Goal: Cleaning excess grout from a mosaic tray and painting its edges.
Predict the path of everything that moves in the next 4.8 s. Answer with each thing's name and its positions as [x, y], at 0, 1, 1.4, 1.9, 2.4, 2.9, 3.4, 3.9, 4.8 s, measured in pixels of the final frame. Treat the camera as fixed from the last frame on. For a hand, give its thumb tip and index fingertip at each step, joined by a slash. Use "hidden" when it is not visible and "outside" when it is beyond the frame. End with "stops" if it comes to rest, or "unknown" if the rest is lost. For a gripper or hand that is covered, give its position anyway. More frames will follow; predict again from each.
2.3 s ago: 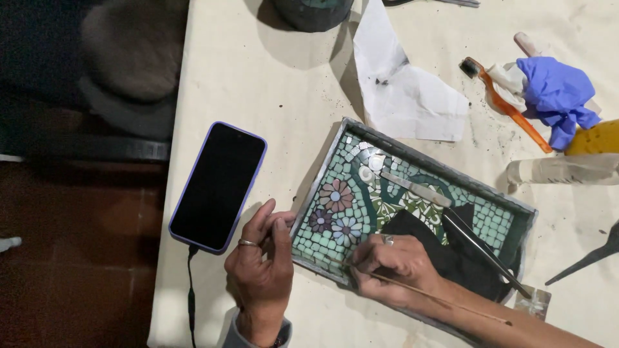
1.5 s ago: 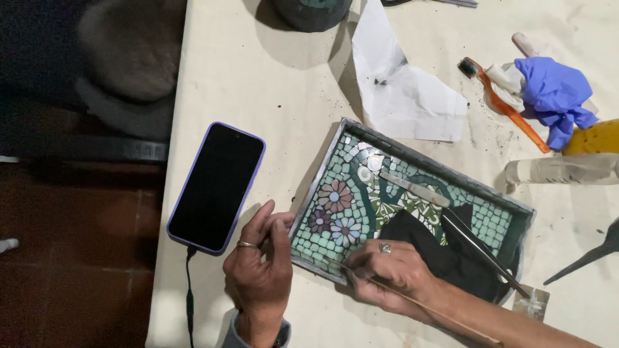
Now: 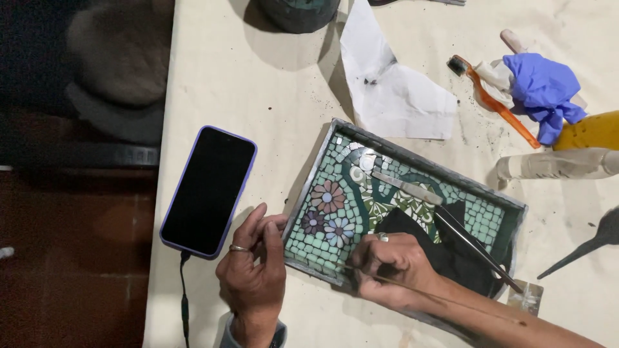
thin wooden stick: [429, 295] [430, 286] [428, 281] [405, 271] [397, 265] [393, 277] [394, 277] [393, 281] [388, 280]
right hand: [358, 277]/[384, 277] [359, 279]/[383, 276] [360, 281]/[379, 277] [342, 267]/[359, 271] [333, 267]/[354, 270] [334, 267]/[345, 269] [331, 265]/[345, 268] [332, 268]/[350, 267] [330, 266]/[343, 267]

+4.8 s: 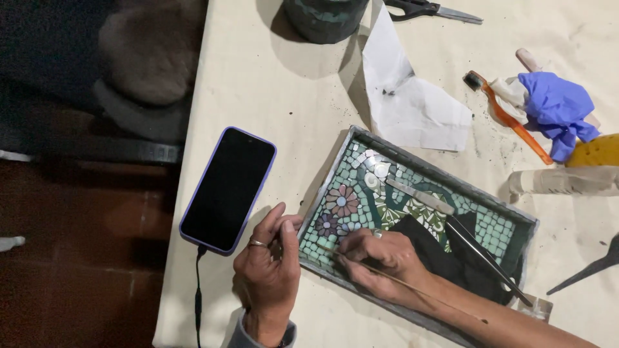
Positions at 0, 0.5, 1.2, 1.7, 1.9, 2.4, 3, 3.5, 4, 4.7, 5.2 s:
green mosaic tray: [415, 233] [415, 233] [415, 233] [415, 233] [415, 233] [412, 222] [414, 222] [423, 221] [402, 221] outside [548, 35]
thin wooden stick: [402, 283] [415, 293] [520, 342] [511, 297] [498, 282] outside outside outside outside [600, 334] [618, 329]
black cloth with metal tweezers and tools: [458, 252] [458, 252] [433, 248] [447, 228] [441, 225] [612, 242] [597, 242] outside stops
left hand: [287, 226]/[281, 205] [287, 226]/[281, 204] [300, 253]/[266, 235] [362, 279]/[295, 244] [392, 292]/[351, 243] [381, 298]/[397, 283] [380, 287]/[397, 277] [394, 284]/[410, 268] [349, 270]/[300, 214] [388, 184]/[391, 152] [467, 151]/[516, 120]
right hand: [344, 266]/[357, 268] [348, 270]/[369, 271] [444, 282]/[453, 247] [471, 239]/[472, 202] [463, 231]/[466, 215] outside outside [585, 302]/[583, 280] outside/[533, 332] [494, 281]/[524, 248] [520, 262]/[547, 233]

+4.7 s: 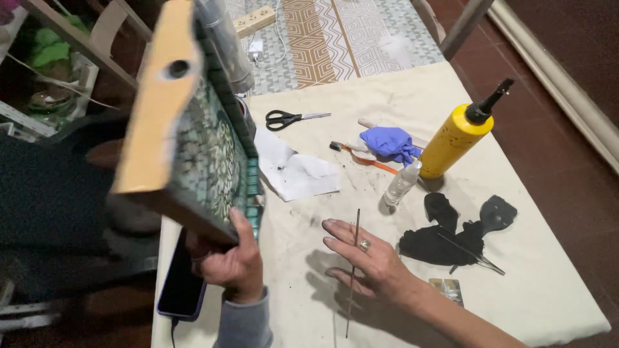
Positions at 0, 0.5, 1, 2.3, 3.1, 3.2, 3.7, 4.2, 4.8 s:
green mosaic tray: [193, 130] [292, 130] [161, 192] [297, 274] [297, 278] stops
thin wooden stick: [353, 273] [371, 266] [390, 226] [358, 230] stops
orange toothbrush: [364, 160] [364, 160] [364, 160] [394, 137] [277, 244] [271, 291] [273, 267] [275, 270] [301, 315]
left hand: [220, 229]/[212, 211] [281, 197]/[258, 174] [180, 270]/[135, 257] [231, 280]/[231, 260] [198, 285]/[222, 254] [198, 285]/[221, 256] [204, 283]/[220, 257] [217, 284]/[222, 259] [219, 284]/[224, 259]
right hand: [329, 274]/[324, 241] [357, 256]/[346, 229] [401, 256]/[424, 267] [440, 156]/[431, 143] [319, 245]/[292, 244] [303, 282]/[286, 283] [308, 280]/[292, 276] [315, 282]/[296, 274] [347, 312]/[329, 296]

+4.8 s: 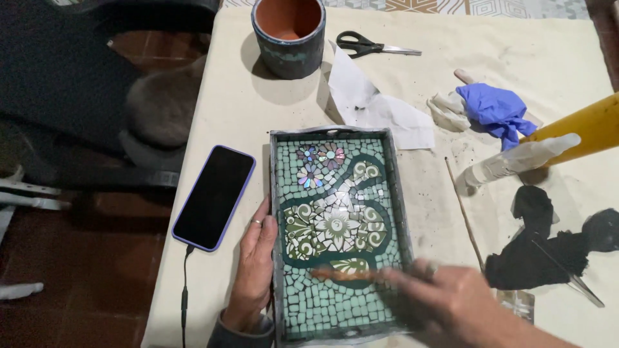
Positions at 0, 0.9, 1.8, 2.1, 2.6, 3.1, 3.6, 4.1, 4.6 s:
green mosaic tray: [339, 235] [336, 230] [337, 228] [346, 228] [376, 219] [388, 213] [387, 208] [380, 208] [380, 197]
orange toothbrush: [348, 276] [420, 272] [442, 303] [433, 222] [428, 256] [408, 225] [386, 286] [397, 231] [370, 247]
left hand: [270, 220]/[275, 195] [269, 220]/[274, 196] [291, 245]/[271, 189] [307, 287]/[276, 188] [347, 305]/[315, 169] [353, 290]/[393, 162] [360, 290]/[417, 170] [351, 290]/[410, 171] [347, 281]/[403, 170]
right hand: [403, 287]/[387, 265] [489, 320]/[456, 277] outside/[480, 290] [497, 249]/[475, 212] [490, 275]/[470, 255] [449, 254]/[433, 235] [419, 294]/[411, 280] [433, 245]/[419, 232] [383, 251]/[368, 241]

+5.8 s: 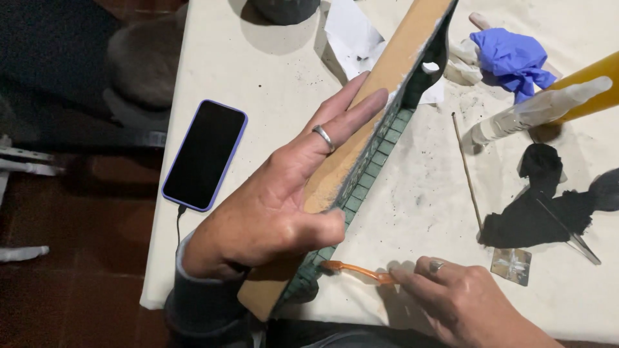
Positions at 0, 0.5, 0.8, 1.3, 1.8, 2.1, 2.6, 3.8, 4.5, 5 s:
green mosaic tray: [363, 159] [363, 162] [343, 158] [352, 152] [366, 160] [364, 160] [366, 159] [337, 140] [340, 147] [347, 144]
thin wooden stick: [467, 174] [467, 174] [467, 174] [467, 174] [467, 174] [467, 174] [467, 174] [467, 174] [502, 119] outside
orange toothbrush: [361, 272] [391, 196] [440, 130] [430, 138] [437, 128] [434, 126] [420, 176] [420, 222] stops
left hand: [323, 247]/[389, 104] [355, 227]/[358, 106] [265, 222]/[281, 164] [282, 222]/[298, 189] [318, 240]/[316, 199] [318, 242]/[318, 203] [314, 243]/[315, 203] [272, 195]/[290, 170] [269, 212]/[289, 179] [283, 232]/[296, 204]
right hand: [410, 296]/[387, 270] [446, 223]/[423, 200] [463, 171]/[460, 144] [456, 179]/[455, 150] [466, 167]/[457, 144] [462, 169]/[454, 143] [454, 211]/[445, 192] [535, 166]/[528, 151] [470, 195]/[476, 169] [518, 190]/[520, 180]

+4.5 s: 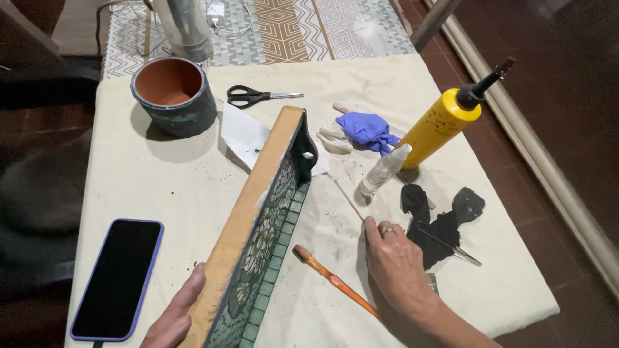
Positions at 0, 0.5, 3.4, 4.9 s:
thin wooden stick: [348, 200] [442, 251] [358, 203] [360, 203]
left hand: [190, 323]/[209, 278] [202, 345]/[208, 312] unknown
right hand: [372, 245]/[370, 222] [395, 238]/[393, 229] [310, 198]/[315, 200] [313, 191]/[316, 192]

